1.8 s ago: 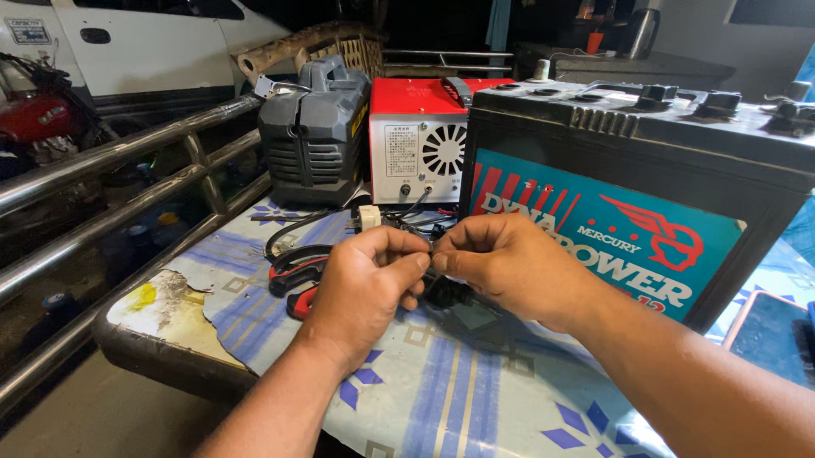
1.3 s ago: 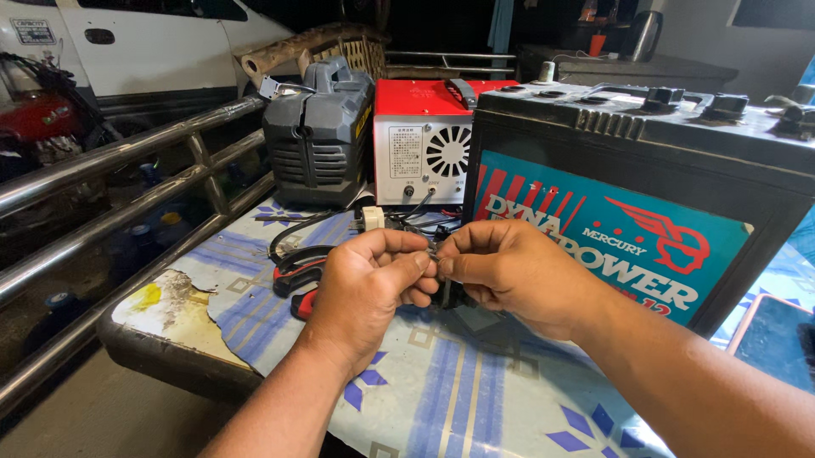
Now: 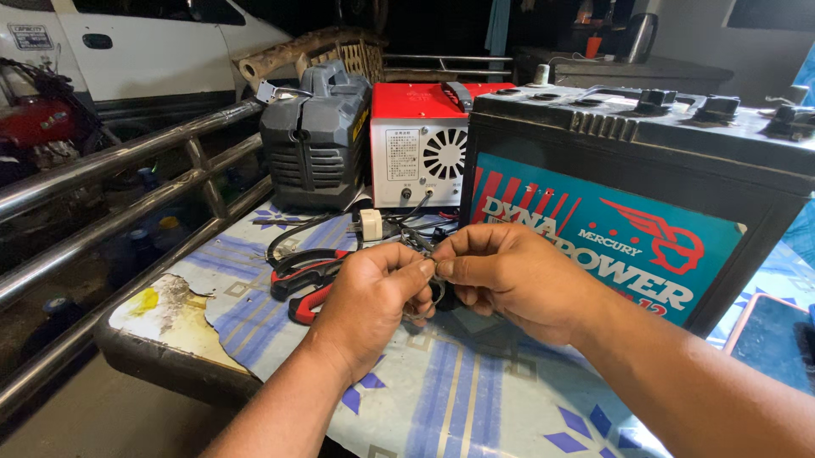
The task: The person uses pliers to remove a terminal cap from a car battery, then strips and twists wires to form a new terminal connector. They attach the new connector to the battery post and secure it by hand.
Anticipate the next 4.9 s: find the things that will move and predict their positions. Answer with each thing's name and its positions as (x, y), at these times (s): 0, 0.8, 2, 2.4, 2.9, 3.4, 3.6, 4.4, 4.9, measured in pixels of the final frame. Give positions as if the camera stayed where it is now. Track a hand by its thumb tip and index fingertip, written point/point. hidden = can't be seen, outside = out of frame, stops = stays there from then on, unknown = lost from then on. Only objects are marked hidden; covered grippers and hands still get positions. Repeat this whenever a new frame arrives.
short grey wire: (436, 274) (439, 275) (446, 262) (451, 262) (438, 256) (435, 257) (438, 254) (436, 281) (429, 281)
left hand: (432, 263)/(432, 282) (432, 264)/(431, 289) (441, 277)/(445, 283) (448, 285)/(448, 287) (436, 271)/(434, 281) (437, 275)/(432, 283) (434, 274)/(428, 283) (433, 271)/(433, 284) (423, 269)/(428, 281)
right hand: (438, 265)/(439, 270) (445, 265)/(444, 274) (461, 251)/(458, 252) (469, 247)/(465, 249) (460, 261)/(461, 254) (436, 259)/(442, 270) (438, 261)/(436, 270) (442, 263)/(442, 275) (440, 275)/(443, 273)

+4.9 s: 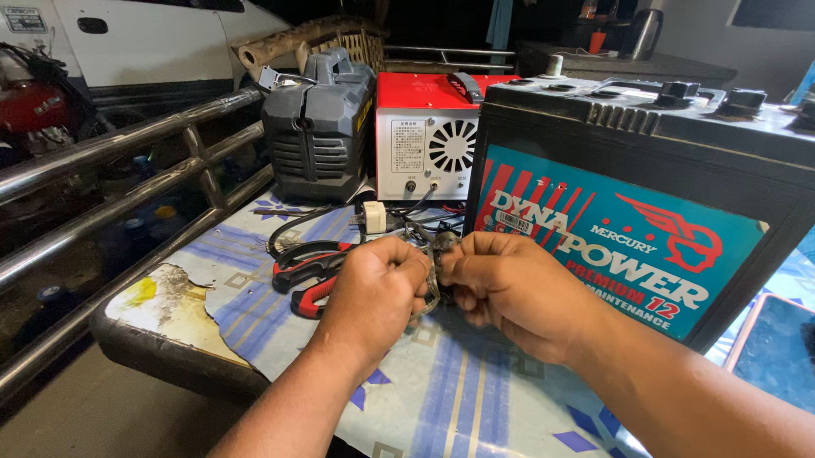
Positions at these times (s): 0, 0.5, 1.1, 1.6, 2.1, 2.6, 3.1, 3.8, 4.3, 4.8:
right hand: (445, 268)/(447, 267) (436, 268)/(441, 270) (436, 268)/(433, 278) (439, 274)/(434, 286) (428, 265)/(431, 282) (434, 274)/(442, 283) (445, 258)/(447, 267) (443, 269)/(445, 279) (441, 273)/(443, 277) (444, 274)/(440, 269)

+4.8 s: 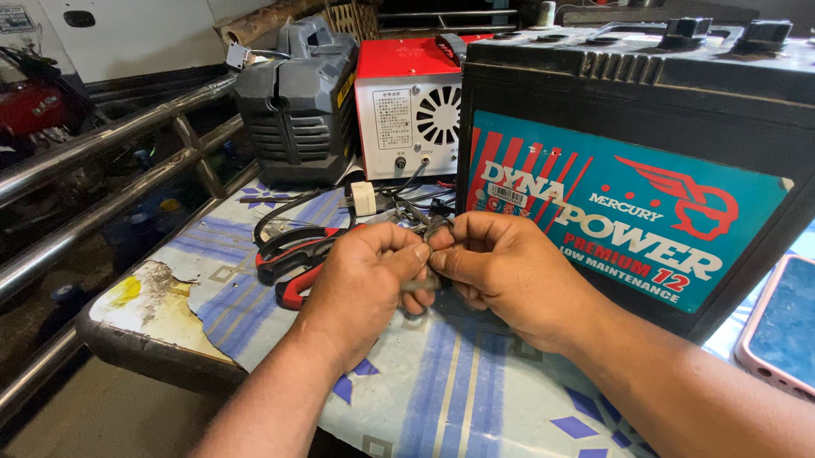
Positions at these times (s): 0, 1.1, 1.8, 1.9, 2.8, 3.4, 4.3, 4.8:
left hand: (426, 247)/(431, 263) (426, 243)/(426, 270) (423, 244)/(426, 266) (423, 246)/(426, 267) (423, 248)/(426, 272) (423, 254)/(424, 279) (431, 244)/(432, 259) (426, 245)/(427, 268)
right hand: (434, 258)/(430, 253) (439, 252)/(436, 244) (436, 247)/(432, 262) (437, 244)/(431, 258) (435, 257)/(433, 271) (439, 255)/(441, 268) (442, 244)/(445, 263) (445, 256)/(446, 263)

